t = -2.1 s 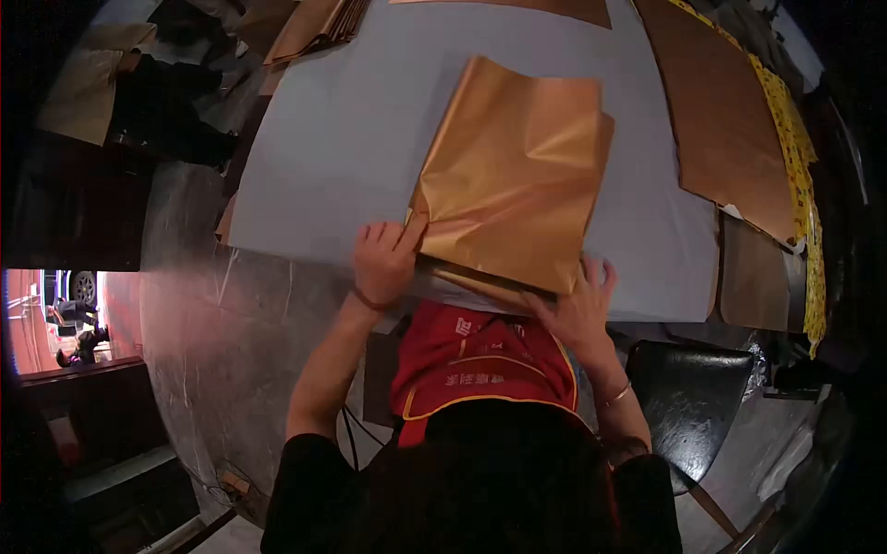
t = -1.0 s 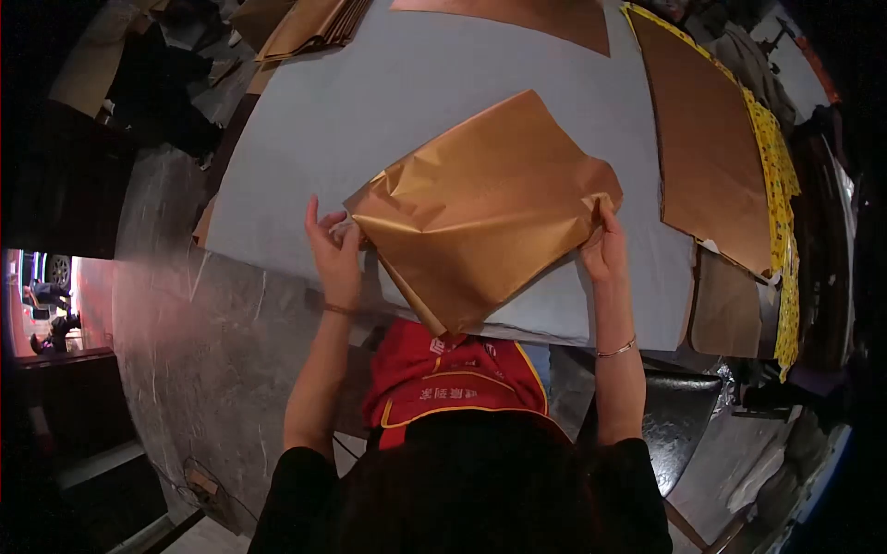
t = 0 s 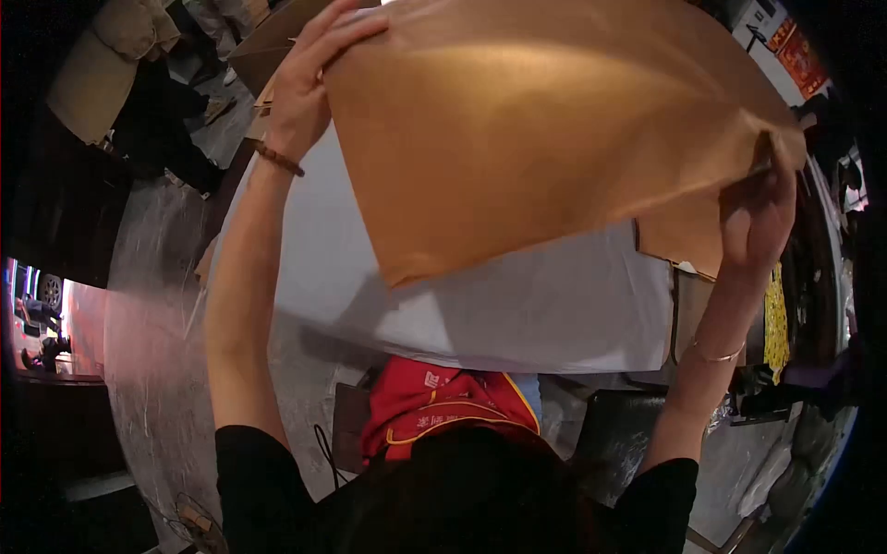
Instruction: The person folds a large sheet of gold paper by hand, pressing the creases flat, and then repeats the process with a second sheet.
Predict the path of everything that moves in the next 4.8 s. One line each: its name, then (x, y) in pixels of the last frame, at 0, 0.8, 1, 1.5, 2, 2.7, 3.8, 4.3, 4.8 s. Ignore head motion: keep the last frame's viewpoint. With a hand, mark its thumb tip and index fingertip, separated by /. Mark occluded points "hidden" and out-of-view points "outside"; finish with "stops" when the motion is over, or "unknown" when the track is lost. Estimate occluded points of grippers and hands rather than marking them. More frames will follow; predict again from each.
large gold paper sheet: (534, 122) (481, 255) (484, 260) (487, 275) (486, 278) (483, 250) (487, 233) (489, 231) (479, 238)
left hand: (368, 68)/(384, 33) (405, 333)/(426, 321) (400, 343)/(422, 333) (397, 338)/(419, 332) (398, 342)/(420, 333) (371, 336)/(382, 316) (368, 219)/(386, 222) (377, 248)/(365, 210) (371, 218)/(377, 220)
right hand: (775, 163)/(760, 131) (580, 353)/(577, 342) (584, 362)/(577, 347) (601, 347)/(615, 320) (578, 355)/(579, 328) (593, 345)/(590, 329) (575, 285)/(566, 283) (591, 273)/(573, 266) (579, 291)/(561, 283)

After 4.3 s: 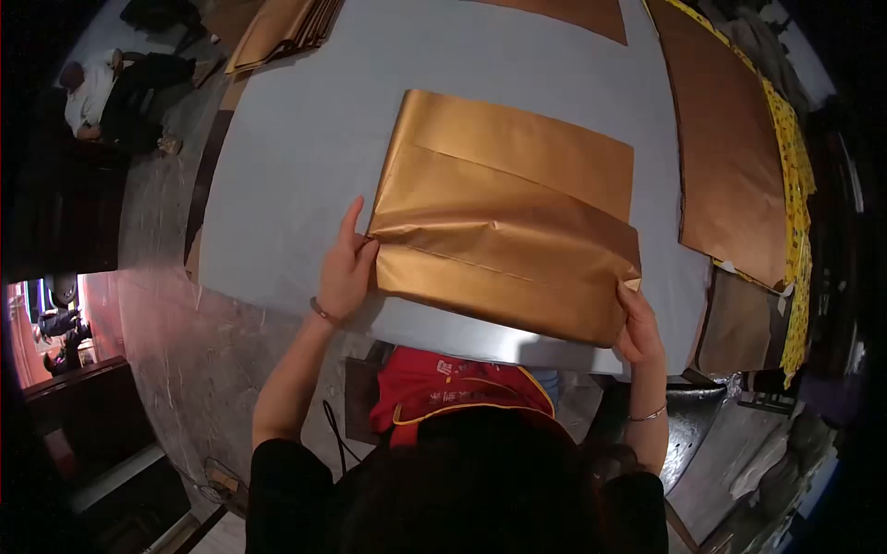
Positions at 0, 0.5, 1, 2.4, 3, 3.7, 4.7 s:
large gold paper sheet: (510, 222) (497, 227) (512, 227) (526, 238) (523, 228) (532, 238) (539, 235)
left hand: (371, 241)/(353, 196) (360, 207)/(370, 203) (386, 165)/(384, 171) (408, 148)/(404, 148) (413, 134)/(408, 132) (420, 129)/(415, 129) (447, 115)/(441, 113)
right hand: (629, 279)/(607, 262) (612, 295)/(591, 277) (615, 302)/(593, 288) (630, 246)/(625, 235) (645, 241)/(636, 229) (577, 347)/(578, 313) (592, 341)/(588, 324)

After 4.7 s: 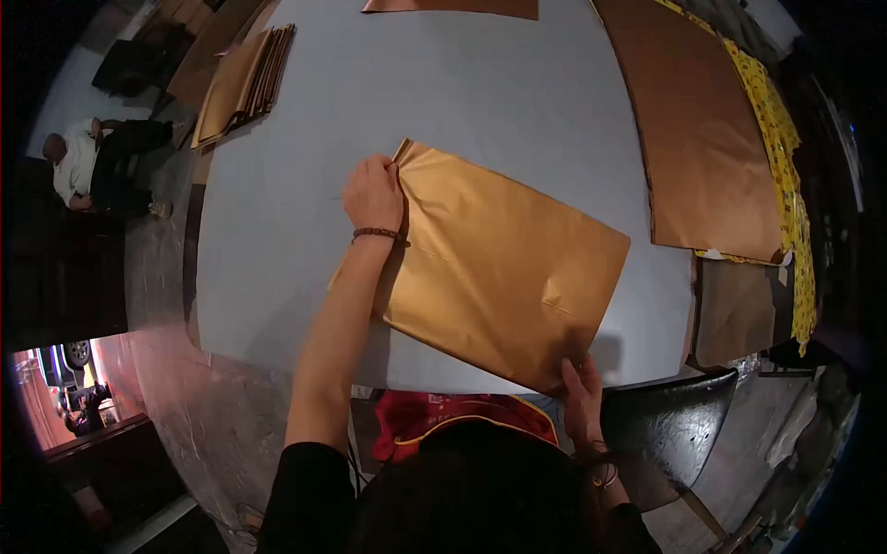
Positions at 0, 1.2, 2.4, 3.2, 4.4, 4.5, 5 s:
large gold paper sheet: (496, 269) (492, 265) (509, 273) (509, 282) (503, 276) stops
right hand: (567, 363)/(564, 345) (564, 371)/(580, 342) (565, 373)/(587, 347) (557, 384)/(560, 376) (489, 273)/(513, 217) (486, 276)/(511, 218) (414, 231)/(421, 189)

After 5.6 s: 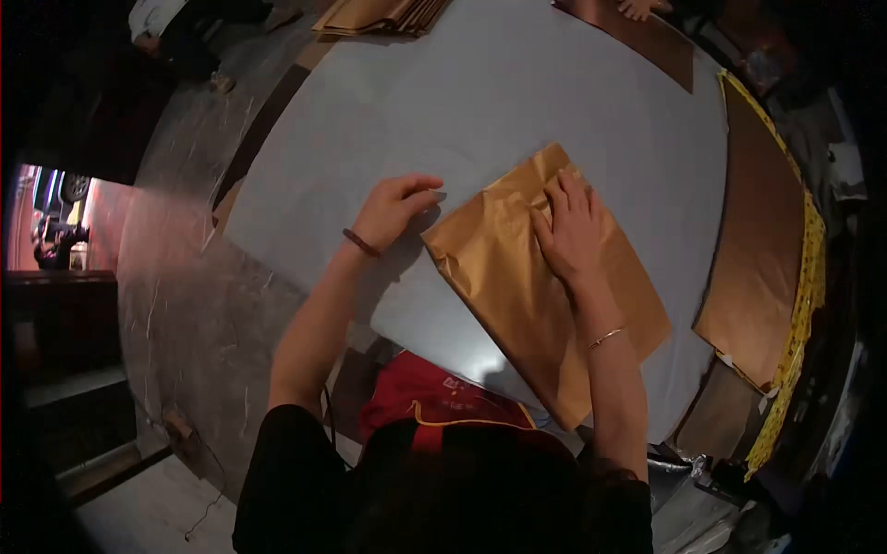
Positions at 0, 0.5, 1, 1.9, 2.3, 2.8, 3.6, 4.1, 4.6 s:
large gold paper sheet: (547, 277) (538, 274) (537, 276) (549, 275) (550, 273) (545, 277) (570, 294) (566, 309) (558, 309)
left hand: (434, 192)/(442, 184) (425, 232)/(440, 210) (427, 246)/(427, 214) (458, 323)/(484, 283) unknown
right hand: (537, 212)/(551, 184) (538, 211)/(549, 185) (519, 224)/(547, 183) (521, 218)/(551, 184) (497, 191)/(531, 158) (505, 187)/(537, 155) (527, 274)/(546, 241) (510, 357)/(531, 326) (505, 343)/(523, 320)

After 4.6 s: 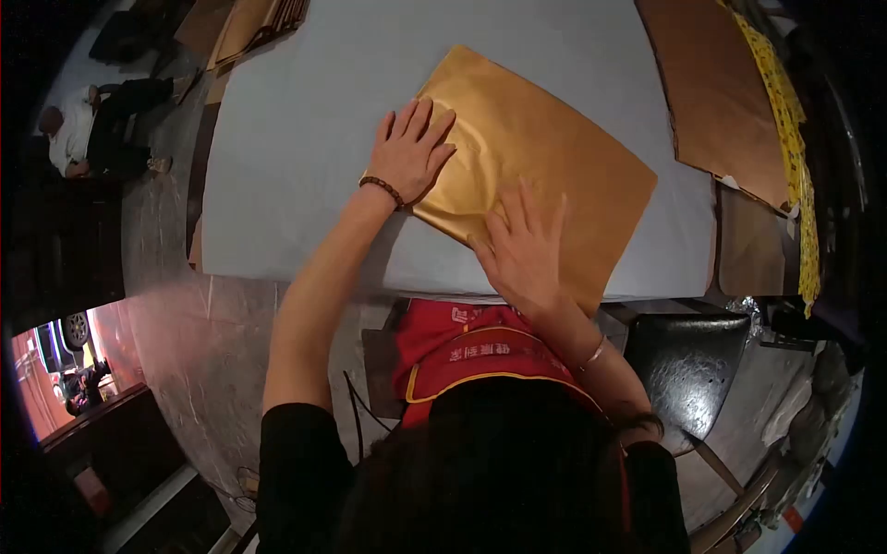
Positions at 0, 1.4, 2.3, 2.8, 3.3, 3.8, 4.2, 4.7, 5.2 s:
large gold paper sheet: (518, 183) (492, 183) (472, 176) (478, 176) (483, 178) (486, 177) (490, 180) (486, 182) (457, 181)
left hand: (447, 147)/(447, 113) (399, 195)/(381, 164) (399, 197)/(377, 166) (403, 135)/(375, 111) (390, 132)/(363, 107) (388, 132)/(360, 107) (389, 131)/(362, 106) (390, 129)/(364, 105) (510, 239)/(483, 193)
right hand: (480, 237)/(487, 206) (558, 289)/(595, 254) (512, 204)/(540, 158) (511, 205)/(539, 158) (423, 163)/(441, 122) (556, 138)/(567, 102) (396, 234)/(403, 183) (530, 229)/(558, 187) (529, 227)/(554, 186)

